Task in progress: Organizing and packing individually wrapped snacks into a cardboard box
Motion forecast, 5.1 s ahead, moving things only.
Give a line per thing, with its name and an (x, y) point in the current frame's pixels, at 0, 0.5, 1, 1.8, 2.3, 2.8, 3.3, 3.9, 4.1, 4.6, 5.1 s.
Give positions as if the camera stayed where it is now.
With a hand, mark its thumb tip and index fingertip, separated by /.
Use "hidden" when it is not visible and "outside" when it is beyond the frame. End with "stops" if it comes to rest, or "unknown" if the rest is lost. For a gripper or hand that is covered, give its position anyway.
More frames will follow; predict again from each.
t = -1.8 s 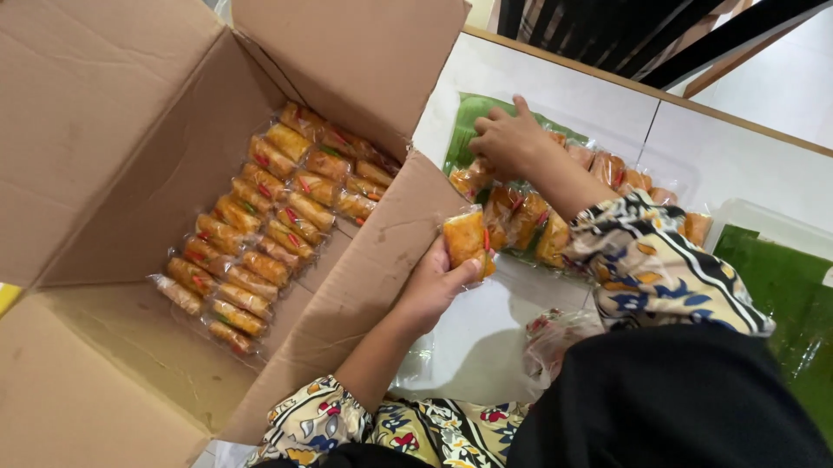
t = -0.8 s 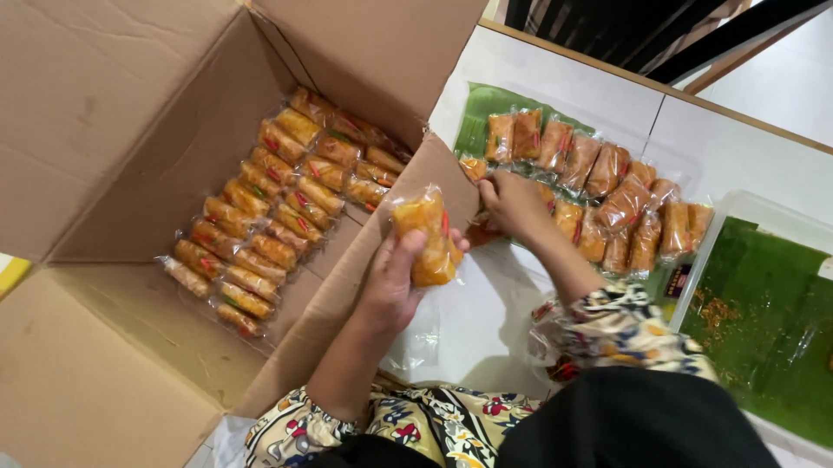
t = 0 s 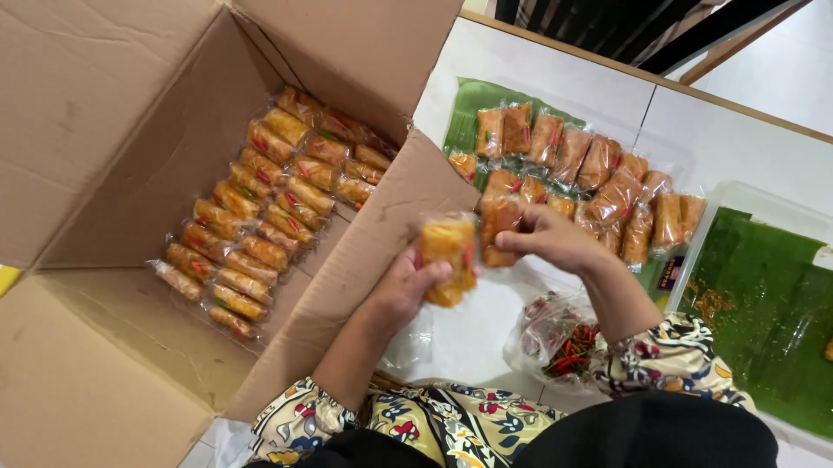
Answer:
open cardboard box: (221, 208) (221, 208) (221, 208) (194, 261) (169, 259) (150, 259) (121, 265) stops
wrapped yellow snack roll: (449, 270) (416, 301) (328, 347) (260, 369) (247, 361) (246, 362) (189, 365) (162, 340) (151, 352) (177, 333) (177, 334)
wrapped yellow snack roll with red chili: (445, 255) (398, 314) (303, 379) (246, 402) (236, 393) (233, 393) (167, 356) (106, 332) (117, 325) (270, 251) hidden
wrapped brown snack roll: (498, 229) (406, 254) (334, 294) (297, 197) (356, 220) (353, 235) (328, 238) (320, 224) stops
wrapped orange snack roll: (502, 185) (496, 206) (551, 139) (257, 179) (344, 209) hidden hidden (331, 208) stops
left hand: (454, 268)/(452, 234) (416, 341)/(424, 282) (322, 412)/(348, 331) (265, 427)/(275, 359) (249, 419)/(267, 363) (246, 422)/(267, 358) (185, 376)/(228, 322) (145, 357)/(173, 314) (126, 358)/(161, 313) (169, 345)/(161, 316) (175, 347)/(164, 319)
right hand: (493, 248)/(491, 238) (459, 174)/(478, 173) (548, 126)/(569, 115) (255, 193)/(271, 204) (338, 234)/(344, 215) (347, 244)/(344, 232) (278, 248)/(266, 175) (96, 381)/(119, 336) (152, 332)/(145, 317) (282, 259)/(304, 255) (303, 239)/(302, 221)

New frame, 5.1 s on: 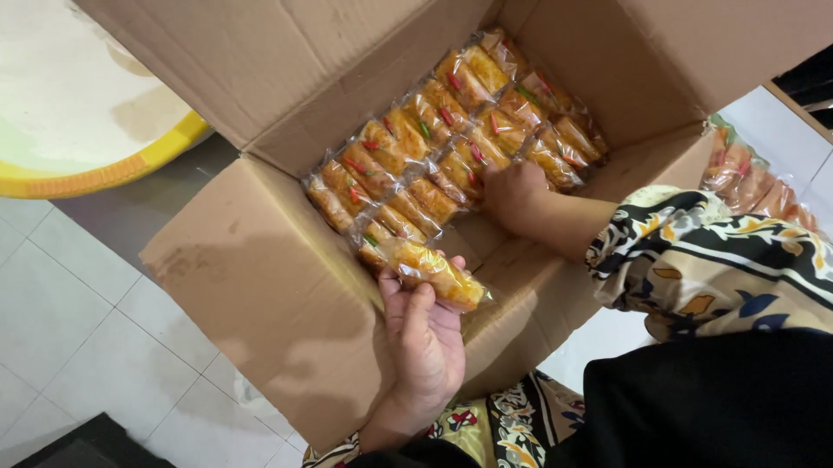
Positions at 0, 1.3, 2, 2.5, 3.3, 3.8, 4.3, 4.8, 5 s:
open cardboard box: (404, 182) (404, 179) (400, 178) (427, 167) (451, 163) (453, 156) stops
wrapped yellow snack roll: (436, 274) (509, 246) (487, 229) stops
wrapped snack roll with green chili: hidden hidden hidden hidden (618, 203) (756, 271) (698, 291) (693, 274) (694, 271)
wrapped golden snack roll: hidden hidden hidden hidden (723, 160) (723, 160) (705, 152) (688, 138) (705, 135)
left hand: (427, 288)/(402, 252) (560, 387)/(562, 354) (557, 386)/(563, 349) (565, 373)/(569, 339) (540, 297)/(539, 283) (696, 319)/(695, 291) (707, 293)/(695, 269) (701, 272)/(685, 246) (697, 266)/(685, 244)
right hand: (490, 200)/(484, 179) (514, 250)/(480, 213) (490, 260)/(483, 237) (505, 198)/(491, 186) (615, 219)/(632, 180) (761, 304)/(759, 302) (697, 158)/(696, 167) (670, 160)/(692, 127) (671, 171)/(708, 129)

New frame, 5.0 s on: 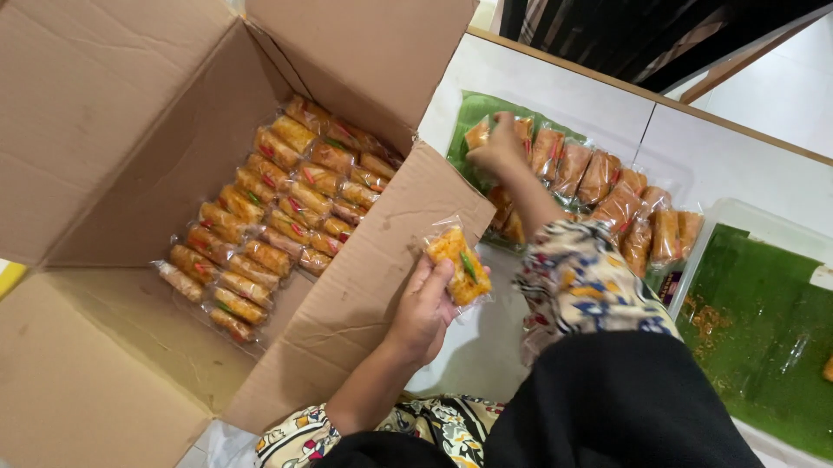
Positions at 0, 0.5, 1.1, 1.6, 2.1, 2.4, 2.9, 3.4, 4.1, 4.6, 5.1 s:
open cardboard box: (228, 214) (228, 214) (228, 214) (228, 214) (208, 237) (182, 239) (181, 249) (168, 256) (150, 264) (124, 275) (124, 275)
wrapped snack roll with green chili: (458, 265) (465, 258) (469, 271) (461, 293) (288, 360) (294, 368) (290, 384) (282, 395) (274, 406) (201, 383) (176, 313)
wrapped golden snack roll: (480, 134) (475, 254) (452, 266) (442, 290) (284, 367) (288, 377) (281, 393) (274, 405) (264, 416) (183, 386) (157, 310)
wrapped brown snack roll: (522, 137) (522, 137) (496, 129) (505, 186) (497, 186) (493, 186) (240, 235) (315, 288) (293, 284) (285, 288) (285, 288)
wrapped snack roll with red chili: (500, 205) (500, 205) (500, 205) (500, 205) (498, 206) (497, 207) (264, 264) (331, 287) (311, 276) (296, 268) (296, 268)
left hand: (449, 261)/(454, 241) (478, 265)/(478, 248) (471, 269)/(467, 250) (462, 300)/(470, 276) (317, 380)/(299, 324) (320, 394)/(318, 350) (297, 419)/(319, 373) (284, 431)/(325, 373) (277, 441)/(314, 377) (213, 398)/(244, 346) (75, 445)/(108, 340)
right hand: (468, 172)/(492, 126) (478, 300)/(479, 253) (487, 155)/(508, 116) (485, 182)/(521, 173) (471, 162)/(517, 144) (476, 199)/(480, 197) (231, 259)/(231, 220) (299, 298)/(299, 284) (283, 282)/(289, 267) (116, 252)/(171, 267) (183, 332)/(178, 281)

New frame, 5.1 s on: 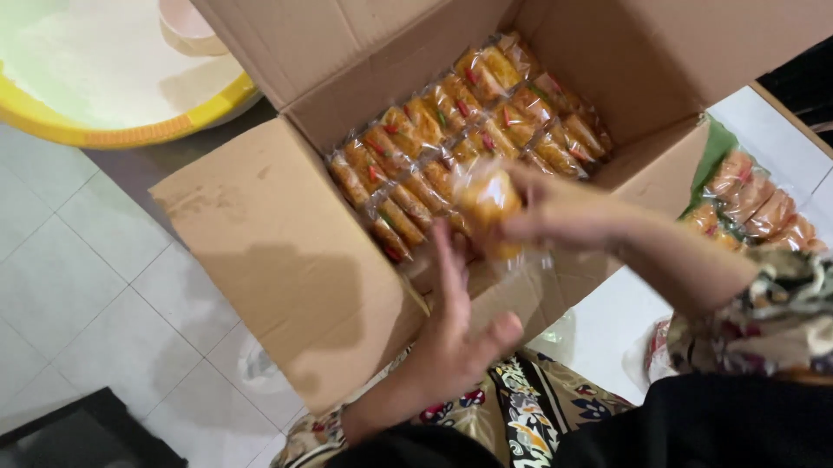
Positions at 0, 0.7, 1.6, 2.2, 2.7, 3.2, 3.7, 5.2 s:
open cardboard box: (429, 162) (418, 162) (421, 155) (427, 139) stops
wrapped snack roll with green chili: (497, 214) (466, 261) (449, 221) (455, 237) stops
wrapped golden snack roll: (487, 205) (446, 243) (436, 234) (444, 250) stops
wrapped orange snack roll: (704, 223) (704, 223) (704, 223) (704, 223) (704, 223) (686, 221) (708, 235) (770, 257)
wrapped yellow snack roll with red chili: (751, 246) (751, 246) (751, 246) (751, 246) (722, 248) (754, 267) (779, 262) (752, 252)
wrapped snack roll with red chili: (730, 173) (730, 173) (730, 173) (730, 173) (730, 173) (730, 173) (730, 173) (773, 212)
left hand: (516, 318)/(438, 220) (521, 402)/(521, 345) (516, 392)/(520, 340) (616, 335)/(613, 287) (660, 256)/(642, 223) (679, 232)/(673, 209) (706, 246)/(700, 234) (772, 263)/(763, 234)
right hand: (503, 237)/(469, 182) (443, 263)/(441, 231) (453, 261)/(445, 249) outside (711, 264)/(723, 236) (747, 283)/(757, 259) (783, 274)/(784, 248) (803, 184)/(783, 180)

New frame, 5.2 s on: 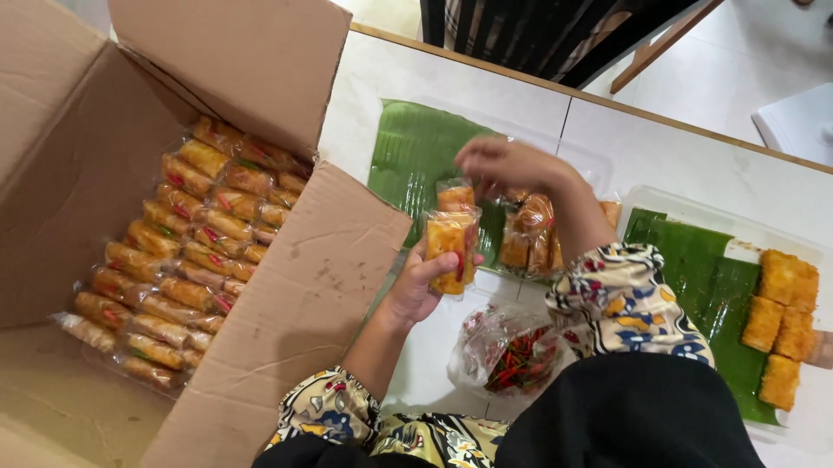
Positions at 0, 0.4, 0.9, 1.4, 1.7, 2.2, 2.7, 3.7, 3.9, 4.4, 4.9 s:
open cardboard box: (156, 247) (156, 247) (156, 247) (156, 247) (157, 280) (148, 286) (115, 297) (13, 360) (13, 360) (77, 295) (74, 278)
wrapped orange snack roll: (465, 250) (452, 275) (438, 303) (330, 441) (264, 435) (275, 439) (269, 443) (198, 412) (107, 391) (154, 150) (162, 139)
wrapped yellow snack roll with red chili: (446, 252) (433, 278) (422, 306) (326, 463) (265, 454) (274, 461) (264, 466) (189, 432) (99, 408) (114, 142) (155, 153)
wrapped snack roll with red chili: (456, 203) (443, 220) (428, 244) (390, 274) (159, 305) (161, 418) (175, 406) (203, 374) stops
wrapped pale brown snack roll: hidden (479, 191) (469, 255) (395, 287) (141, 337) (149, 430) (154, 404) (192, 391) stops
left hand: (460, 258)/(458, 227) (442, 284)/(447, 249) (431, 320)/(440, 278) outside/(322, 410) outside/(257, 410) outside/(263, 436) outside/(251, 445) outside/(180, 420) (23, 466)/(20, 393) (176, 435)/(145, 373) (165, 433)/(152, 366)
right hand: (465, 168)/(461, 165) (467, 181)/(475, 161) (458, 244)/(456, 236) (392, 286)/(374, 247) (95, 347)/(85, 278) (127, 434)/(131, 431) (145, 435)/(137, 379) (56, 362)/(67, 348) (94, 457)/(82, 349) (99, 175)/(117, 96) (142, 150)/(150, 122)

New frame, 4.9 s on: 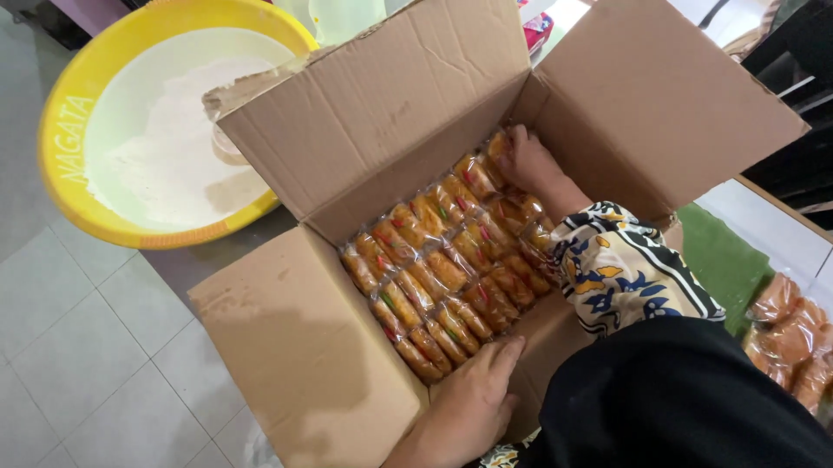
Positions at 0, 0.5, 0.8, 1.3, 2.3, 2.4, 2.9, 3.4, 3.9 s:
open cardboard box: (442, 234) (445, 235) (443, 233) (449, 242) (487, 237) stops
wrapped orange snack roll: (501, 149) (500, 140) (504, 143) (496, 152) (591, 172) stops
wrapped yellow snack roll with red chili: (496, 159) (495, 150) (492, 155) (491, 159) (583, 187) stops
wrapped brown snack roll: (791, 334) (791, 334) (791, 334) (791, 334) outside outside outside (783, 311) (792, 362)
wrapped dark brown snack roll: (774, 298) (774, 298) (774, 298) (774, 298) (774, 298) (774, 298) (774, 298) (745, 312) (738, 358)
left hand: (513, 399)/(521, 336) (513, 393)/(522, 334) (513, 402)/(522, 339) (518, 404)/(526, 342) outside/(767, 451) outside/(774, 451) (749, 460)/(747, 434) (772, 402)/(764, 383) (823, 419)/(777, 347)
right hand: (500, 154)/(507, 135) (497, 150)/(509, 142) (485, 164)/(499, 147) (505, 151)/(502, 129) outside outside/(830, 355) outside (766, 308)/(807, 287) (818, 383)/(798, 337)

